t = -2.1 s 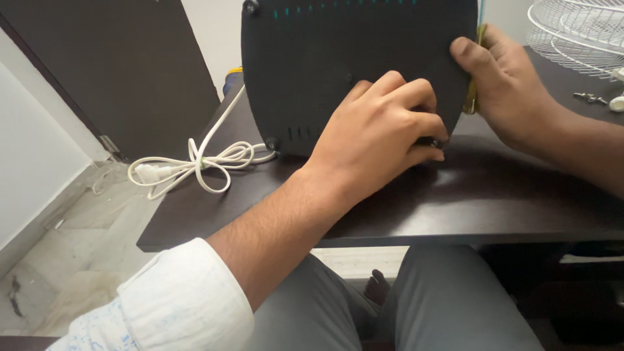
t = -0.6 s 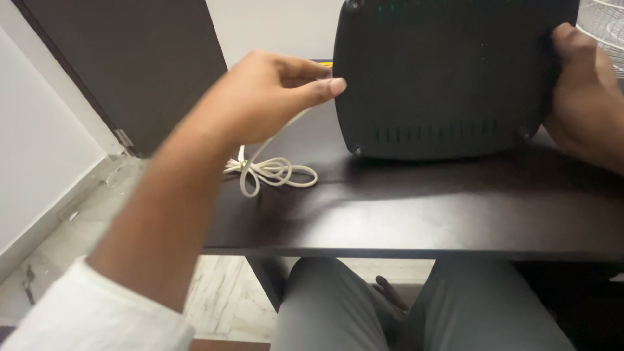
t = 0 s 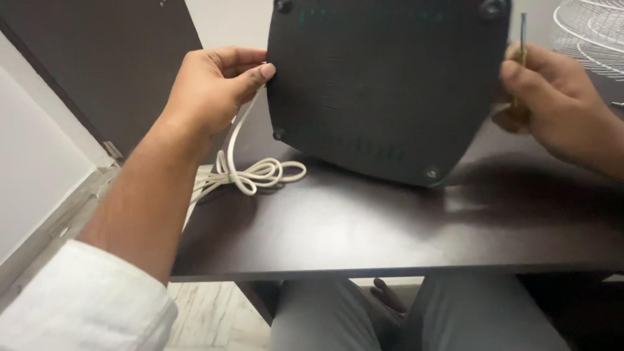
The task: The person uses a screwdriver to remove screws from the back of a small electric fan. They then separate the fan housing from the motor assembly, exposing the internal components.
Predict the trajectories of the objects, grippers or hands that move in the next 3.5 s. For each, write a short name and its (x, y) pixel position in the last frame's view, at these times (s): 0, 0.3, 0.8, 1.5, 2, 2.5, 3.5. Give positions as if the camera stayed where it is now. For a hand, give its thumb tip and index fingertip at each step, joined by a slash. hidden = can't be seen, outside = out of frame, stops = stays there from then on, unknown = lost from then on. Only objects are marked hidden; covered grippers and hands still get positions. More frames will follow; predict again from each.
teal fan base with stand: (385, 80) (355, 74) (351, 76) (294, 85) (286, 88) (277, 91) (286, 86)
fan motor assembly with white bracket: hidden (479, 70) (476, 75) (541, 110) (559, 119) (543, 114) (543, 114)
yellow-handled screwdriver: (520, 83) (525, 77) (531, 69) (611, 85) (577, 56) outside outside
left hand: (271, 70)/(272, 62) (262, 55)/(262, 54) (319, 23)/(272, 5) (307, 40)/outside unknown
right hand: (508, 63)/(498, 84) (541, 5)/(538, 20) (481, 40)/(494, 64) (547, 75)/(562, 98) (553, 77)/(558, 86) (583, 41)/(582, 66) outside

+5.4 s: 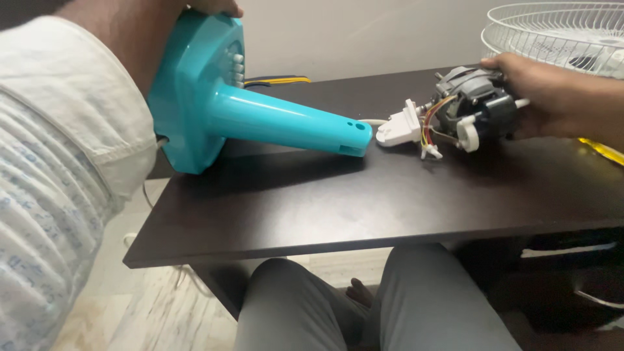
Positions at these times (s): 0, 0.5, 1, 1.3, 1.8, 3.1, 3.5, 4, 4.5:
teal fan base with stand: hidden (234, 109) (212, 91) (207, 89) (198, 87) (203, 96) stops
fan motor assembly with white bracket: (473, 105) (484, 112) (463, 103) (463, 103) (505, 86) (497, 86) (503, 87) (503, 89) (503, 84)
right hand: (494, 67)/(485, 95) (491, 67)/(493, 72) (454, 125)/(467, 51) (409, 123)/(411, 102) (391, 106)/(385, 84) (403, 109)/(396, 100) (404, 97)/(409, 83) (397, 103)/(400, 91) (402, 111)/(398, 93)

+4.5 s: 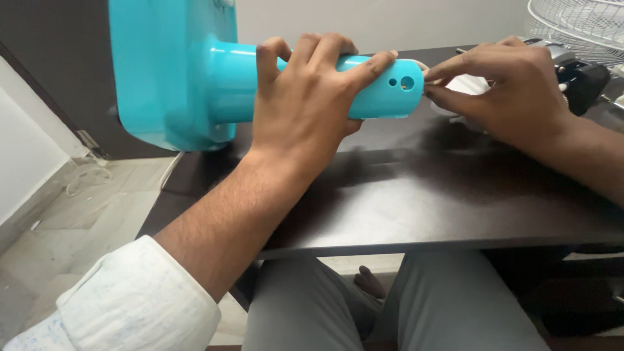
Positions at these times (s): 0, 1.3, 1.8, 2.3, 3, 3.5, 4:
fan motor assembly with white bracket: (564, 72) (541, 75) stops
left hand: (350, 117)/(389, 57) (356, 110)/(389, 52) (355, 112)/(389, 55) (357, 110)/(391, 53) (366, 108)/(396, 52) (363, 108)/(394, 51) (360, 109)/(391, 51)
right hand: (430, 101)/(426, 82) (425, 115)/(416, 99) (422, 120)/(412, 103) (423, 120)/(412, 103) (433, 119)/(422, 101) (432, 118)/(420, 103) (433, 114)/(420, 102)

